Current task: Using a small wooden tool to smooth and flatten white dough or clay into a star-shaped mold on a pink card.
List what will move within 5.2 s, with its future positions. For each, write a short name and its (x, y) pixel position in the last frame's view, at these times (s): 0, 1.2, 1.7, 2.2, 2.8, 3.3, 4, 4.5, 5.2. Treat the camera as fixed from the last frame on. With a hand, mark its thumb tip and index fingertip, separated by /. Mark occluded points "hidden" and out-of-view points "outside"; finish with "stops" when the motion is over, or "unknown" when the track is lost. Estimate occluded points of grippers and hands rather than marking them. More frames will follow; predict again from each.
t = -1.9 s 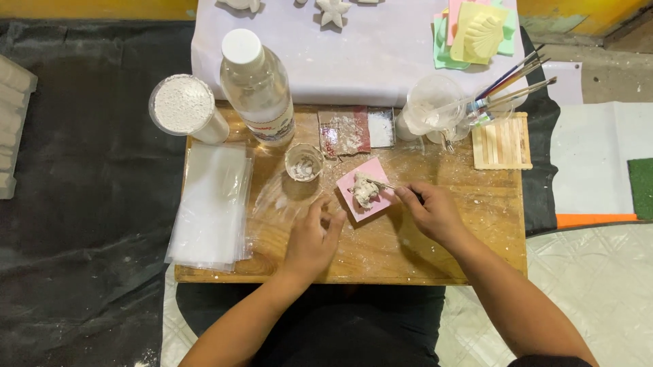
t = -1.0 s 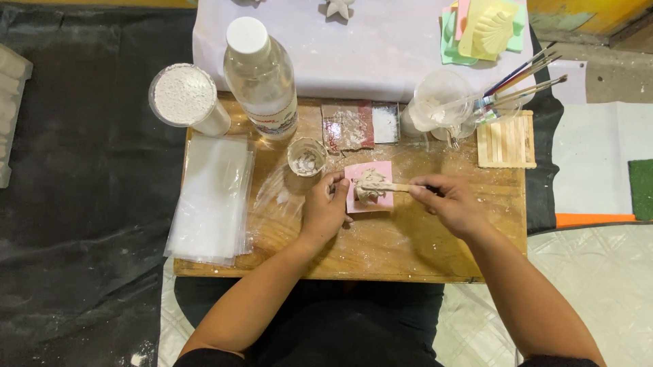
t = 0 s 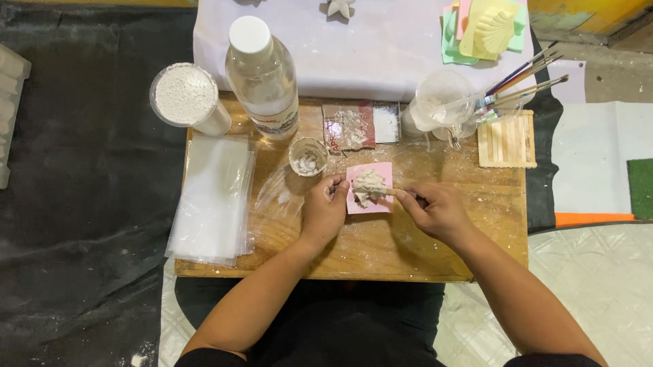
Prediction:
flat wooden stick with black band: (390, 193) (389, 197) (390, 202) (393, 184) (391, 204) (383, 196) (339, 154) (330, 151) (330, 151)
right hand: (397, 193)/(399, 192) (397, 197)/(396, 195) (403, 202)/(400, 198) (408, 191)/(408, 204) (406, 211)/(406, 209) (392, 199)/(397, 209) (350, 159)/(352, 158) (404, 170)/(397, 183) (400, 173)/(396, 179)

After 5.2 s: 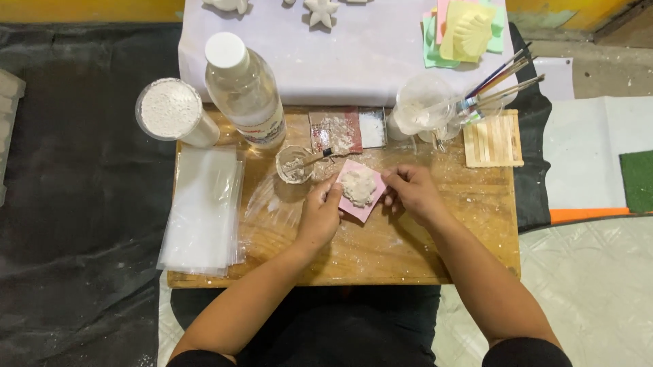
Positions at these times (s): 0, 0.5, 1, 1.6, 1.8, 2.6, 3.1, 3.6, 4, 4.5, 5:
pink square star mold with white clay: (359, 190) (365, 190) (363, 187) (362, 181) (368, 177) (368, 187) (374, 185) (365, 185) stops
left hand: (341, 188)/(342, 176) (338, 194)/(340, 182) (341, 197)/(337, 177) (335, 187)/(330, 175) (337, 184)/(329, 175) (346, 189)/(346, 201) (346, 190)/(348, 193) (342, 195)/(343, 187) (334, 194)/(336, 183) stops
right hand: (385, 177)/(382, 183) (388, 179)/(383, 185) (391, 181)/(386, 181) (391, 179)/(388, 178) (396, 170)/(393, 170) (393, 177)/(387, 173) (406, 168)/(400, 160) (394, 179)/(389, 170) (386, 180)/(382, 178) (384, 182)/(379, 178) (391, 180)/(387, 170)

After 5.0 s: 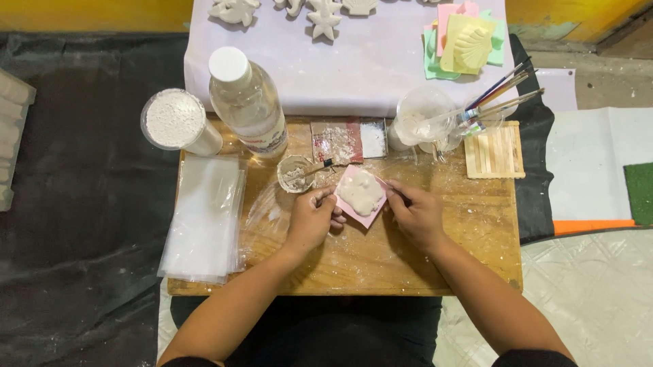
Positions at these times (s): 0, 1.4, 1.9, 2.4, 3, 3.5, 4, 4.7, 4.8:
pink square star mold with white clay: (361, 195) (266, 196) (271, 190) (269, 180) (274, 179) (274, 181) (273, 184) stops
flat wooden stick with black band: (315, 169) (315, 169) (317, 175) (330, 172) (294, 201) (293, 199) (293, 195) stops
left hand: (333, 197)/(333, 190) (290, 217)/(254, 177) (288, 214)/(257, 173) (282, 195)/(258, 165) (286, 192)/(261, 171) (285, 193)/(263, 171) (285, 195)/(259, 176) (285, 198)/(258, 184) (286, 198)/(259, 187)
right hand: (392, 191)/(388, 181) (322, 180)/(330, 157) (313, 179)/(310, 174) (338, 177)/(345, 173) (310, 212)/(310, 206) (308, 209)/(309, 210) stops

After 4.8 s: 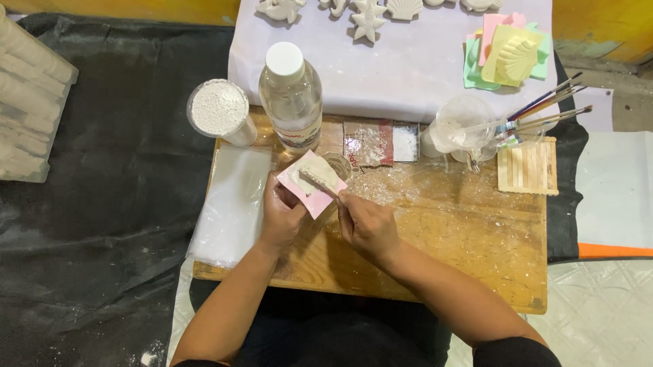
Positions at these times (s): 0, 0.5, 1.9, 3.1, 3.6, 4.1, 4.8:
flat wooden stick with black band: (328, 190) (331, 190) (362, 177) (363, 180) (353, 188) (360, 184) (339, 192)
left hand: (322, 194)/(296, 180) (319, 196)/(293, 181) (315, 194)/(295, 178) (322, 194)/(293, 178) (323, 195)/(291, 175) (299, 200)/(300, 173) (314, 184)/(315, 175)
right hand: (340, 204)/(340, 206) (345, 202)/(344, 203) (363, 180)/(364, 179) (365, 186)/(369, 185) (356, 194)/(357, 196) (365, 186)/(365, 184) (348, 207)/(343, 206)

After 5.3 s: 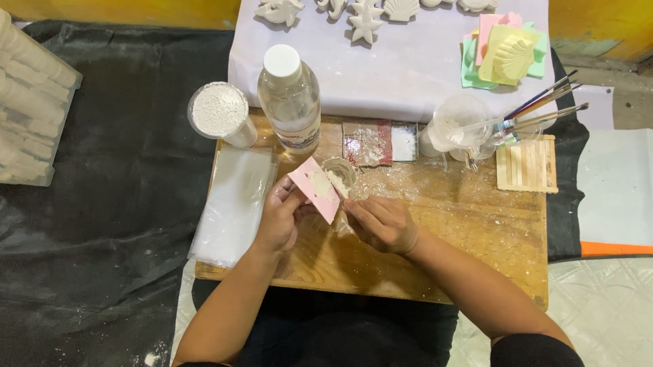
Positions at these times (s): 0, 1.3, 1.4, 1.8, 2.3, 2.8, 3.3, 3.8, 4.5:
pink square star mold with white clay: (315, 190) (340, 217) (361, 219) (384, 204) (388, 192) stops
flat wooden stick with black band: (344, 195) (337, 166) stops
left hand: (310, 186)/(310, 175) (301, 197)/(343, 183) (322, 201)/(365, 193) (365, 199)/(352, 188) (356, 189)/(348, 177) (360, 185)/(367, 198) (362, 185)/(366, 196) (361, 184)/(366, 195) (362, 188)/(366, 203)
right hand: (349, 211)/(345, 205) (383, 205)/(369, 208) (393, 211)/(379, 210) (418, 191)/(404, 203) (423, 177)/(408, 192) (417, 170)/(402, 185) (413, 178)/(403, 188) (409, 180)/(400, 187) (409, 184)/(400, 188)

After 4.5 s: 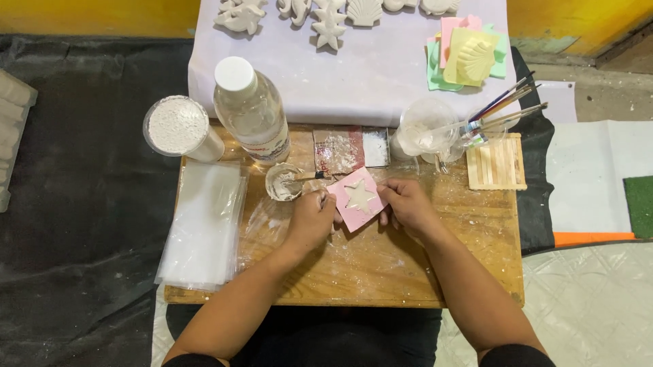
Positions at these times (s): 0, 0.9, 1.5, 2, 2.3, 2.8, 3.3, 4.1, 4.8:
left hand: (333, 197)/(338, 212) (334, 196)/(340, 198) (340, 205)/(344, 201) (340, 198)/(340, 197) (336, 198)/(337, 200) (337, 190)/(339, 188) (332, 187)/(337, 186) (338, 196)/(344, 202) (341, 195)/(342, 202)
right hand: (381, 190)/(372, 194) (395, 176)/(384, 178) (386, 175)/(377, 191) (390, 179)/(380, 174) (396, 178)/(385, 170) (393, 178)/(383, 168) (396, 179)/(386, 171) (385, 179)/(377, 189) (383, 184)/(379, 179)

